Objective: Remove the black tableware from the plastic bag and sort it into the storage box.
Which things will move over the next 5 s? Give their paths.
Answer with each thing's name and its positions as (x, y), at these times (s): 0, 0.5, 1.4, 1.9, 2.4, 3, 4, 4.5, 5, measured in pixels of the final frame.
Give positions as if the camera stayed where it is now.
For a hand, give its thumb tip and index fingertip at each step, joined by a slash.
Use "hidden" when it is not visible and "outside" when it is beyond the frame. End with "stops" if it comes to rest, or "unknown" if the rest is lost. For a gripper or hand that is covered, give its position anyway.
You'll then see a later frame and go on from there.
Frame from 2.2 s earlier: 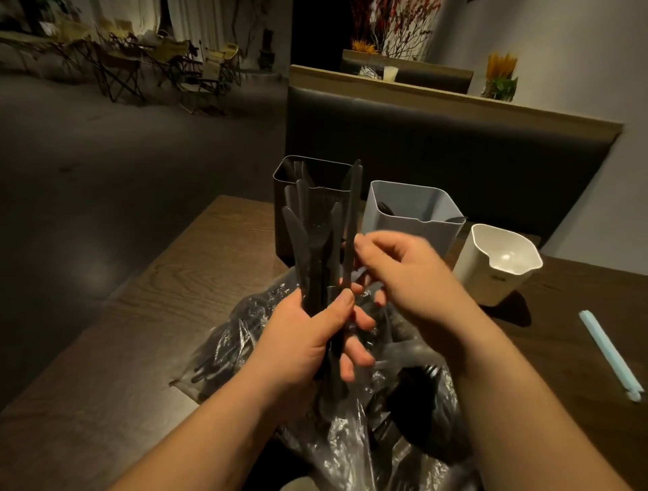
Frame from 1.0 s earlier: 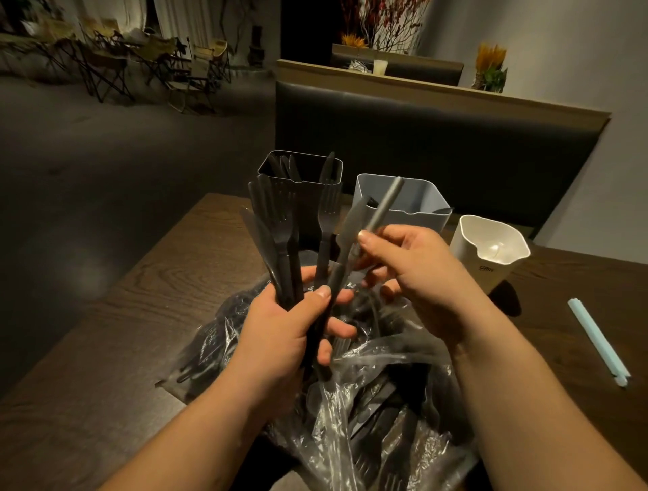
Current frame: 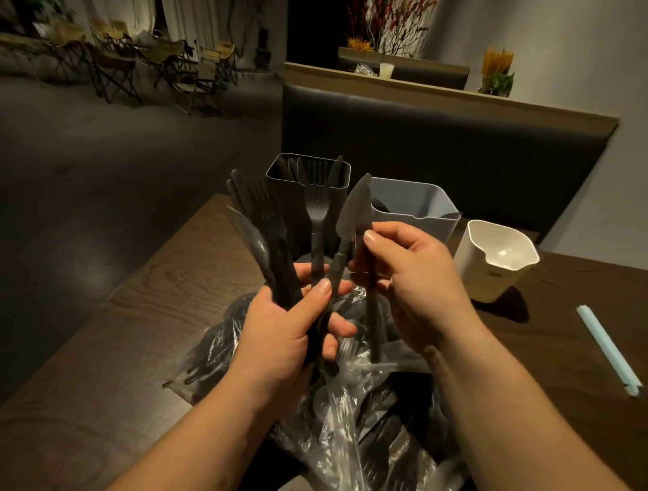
bunch of black plastic cutlery: (299, 283) (284, 276) (290, 270) (310, 273) (310, 278) (321, 279) (325, 284) (329, 283) (321, 284)
black plastic knife: (371, 268) (354, 245) (334, 168) hidden hidden hidden hidden hidden hidden
black plastic knife: (342, 253) (346, 245) (334, 170) hidden hidden hidden hidden hidden hidden
black plastic fork: (317, 248) (309, 240) (322, 244) (367, 255) (357, 297) (366, 303) (458, 169) hidden hidden
black plastic fork: hidden hidden hidden (319, 242) (338, 262) (349, 303) (458, 169) hidden hidden
black plastic knife: (263, 261) (252, 258) (265, 256) (300, 258) (323, 258) (330, 264) (348, 267) (357, 268) (426, 210)
left hand: (334, 283)/(329, 267) (322, 274)/(315, 265) (326, 278)/(326, 268) (324, 264)/(349, 293) (328, 274)/(342, 301) (331, 279)/(354, 310) (334, 295)/(347, 292) (354, 300)/(361, 281) (337, 291)/(358, 289)
right hand: (364, 235)/(354, 231) (352, 196)/(348, 209) (336, 164)/(339, 154) (386, 205)/(384, 184) (362, 228)/(353, 208) (363, 226)/(352, 219) (511, 124)/(510, 105) (420, 204)/(426, 183) (461, 184)/(457, 182)

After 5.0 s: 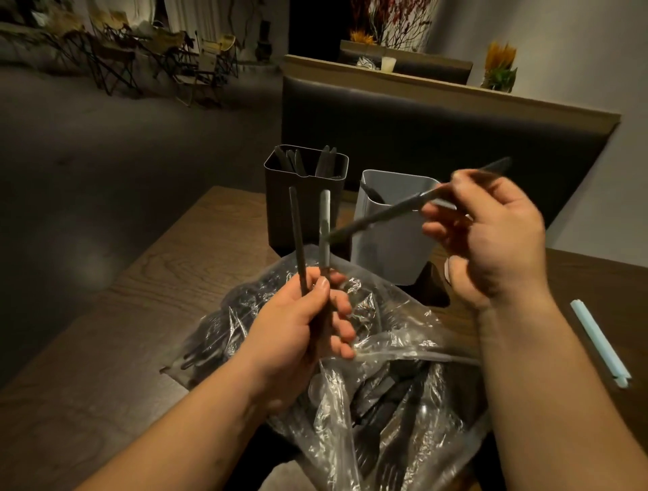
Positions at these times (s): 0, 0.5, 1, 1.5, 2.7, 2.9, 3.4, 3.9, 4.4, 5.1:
bunch of black plastic cutlery: (316, 273) (297, 272) (297, 266) (350, 221) (319, 238) (320, 237) (368, 113) (326, 150) hidden hidden
left hand: (331, 279)/(352, 278) (289, 245)/(338, 263) (309, 264)/(326, 281) (292, 242)/(332, 283) (308, 250)/(323, 303) (310, 252)/(320, 303) (286, 255)/(309, 266) (295, 258)/(318, 280) (337, 275)/(344, 290) (365, 484)/(366, 359)
right hand: (455, 175)/(451, 173) (316, 273)/(300, 256) (329, 274)/(309, 257) (342, 248)/(332, 250) (333, 187)/(320, 192) (328, 192)/(318, 194) (396, 79)/(393, 72) (326, 147)/(325, 112) (369, 200)/(356, 188) (394, 445)/(368, 347)

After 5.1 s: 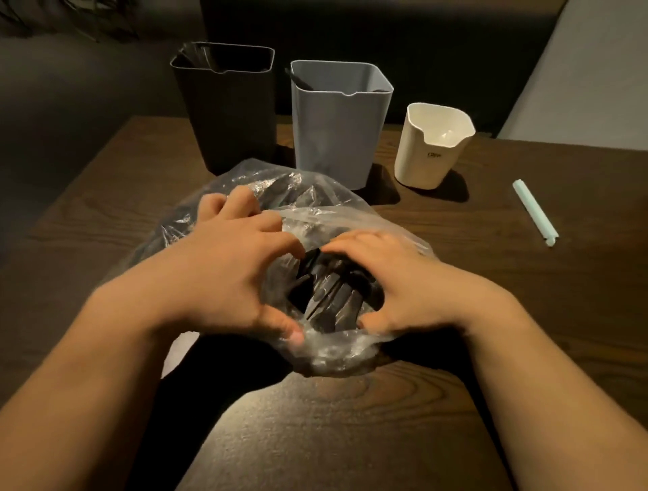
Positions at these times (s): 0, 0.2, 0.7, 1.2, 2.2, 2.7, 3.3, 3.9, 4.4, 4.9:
clear plastic bag: (294, 263) (292, 261) (284, 268) (290, 260) (250, 233) (266, 247) (288, 225) stops
bundle of black plastic forks and knives: hidden hidden hidden (320, 271) (373, 221) (421, 185) (402, 157) (291, 162) (286, 174) (287, 179)
black plastic fork: hidden hidden hidden hidden hidden hidden hidden hidden (320, 128) (335, 142)
left hand: (314, 347)/(314, 253) (304, 359)/(315, 231) (327, 265)/(317, 216) (297, 248)/(323, 223) (364, 273)/(309, 304) (331, 294)/(315, 285) (418, 224)/(374, 141) (322, 211)/(325, 187) (319, 201)/(329, 207) (320, 200)/(324, 199)
right hand: (348, 322)/(317, 244) (332, 311)/(299, 239) (306, 321)/(295, 275) (312, 292)/(328, 296) (354, 239)/(358, 234) (373, 163)/(381, 183) (355, 137)/(355, 183) (248, 148)/(255, 173) (328, 78)/(324, 26) (365, 56)/(329, 32)

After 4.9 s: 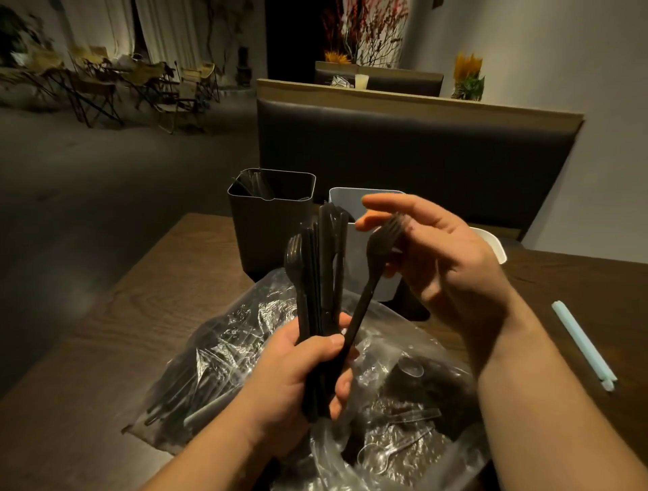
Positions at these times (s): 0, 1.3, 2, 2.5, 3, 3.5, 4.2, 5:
bundle of black plastic forks and knives: (319, 314) (339, 320) (339, 318) (339, 320) (328, 313) (316, 307) (310, 308) (271, 299)
black plastic fork: (369, 289) (420, 253) (443, 267) (422, 267) (418, 223) (422, 137) hidden hidden
left hand: (350, 342)/(353, 335) (371, 363)/(377, 344) (367, 357)/(365, 351) (364, 357)/(357, 349) (362, 348)/(347, 341) (358, 346)/(348, 325) (340, 325)/(344, 322) (302, 302)/(317, 278)
right hand: (400, 220)/(368, 202) (402, 218)/(384, 223) (423, 196)/(405, 191) (396, 229)/(378, 221) (450, 151)/(442, 133) (461, 93)/(471, 71) (355, 229)/(351, 226) (368, 252)/(362, 244)

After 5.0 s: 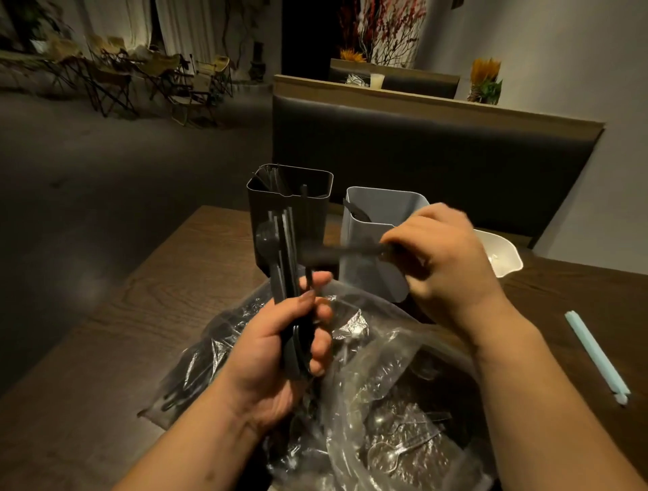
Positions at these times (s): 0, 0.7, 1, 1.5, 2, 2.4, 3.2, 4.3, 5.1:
bundle of black plastic forks and knives: (291, 294) (285, 290) (298, 295) (289, 291) (267, 282) (242, 281) (238, 281) (283, 285) (278, 287)
black plastic knives: (359, 250) (327, 279) (360, 243) (351, 240) (327, 227) (327, 143) (312, 185) hidden hidden
black plastic knife: hidden hidden hidden (345, 230) (321, 218) (280, 220) (279, 224) hidden hidden
black plastic fork: hidden hidden hidden hidden (270, 225) (234, 223) (234, 225) (297, 236) (334, 227)
left hand: (322, 298)/(336, 276) (323, 290)/(323, 287) (341, 304)/(330, 297) (330, 298)/(325, 288) (309, 281)/(306, 269) (277, 270)/(277, 268) (276, 271)/(273, 269) (324, 290)/(327, 272) (316, 290)/(312, 290)
right hand: (386, 252)/(381, 244) (314, 284)/(316, 300) (353, 238)/(333, 242) (337, 232)/(323, 232) (358, 154)/(343, 157) (386, 90)/(376, 86) (312, 143)/(304, 134) (292, 250)/(303, 255) (333, 263)/(315, 238)

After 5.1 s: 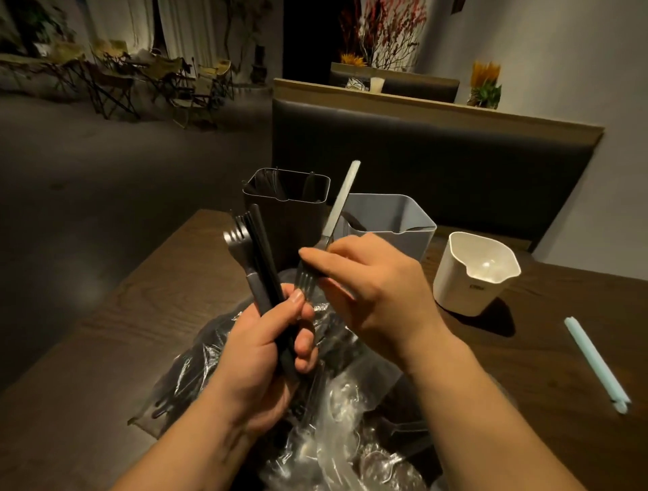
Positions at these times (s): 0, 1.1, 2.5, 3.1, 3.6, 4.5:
bundle of black plastic forks and knives: (270, 294) (305, 292) (306, 298) (320, 332) (325, 279) (296, 294)
left hand: (309, 297)/(305, 296) (343, 305)/(335, 309) (325, 302)/(331, 293) (338, 329)/(344, 278) (303, 288)/(323, 292) (320, 296)/(333, 306)
right hand: (327, 269)/(309, 244) (324, 236)/(332, 235) (382, 213)/(381, 214) (335, 298)/(323, 281) (294, 328)/(311, 332) (342, 257)/(330, 253)

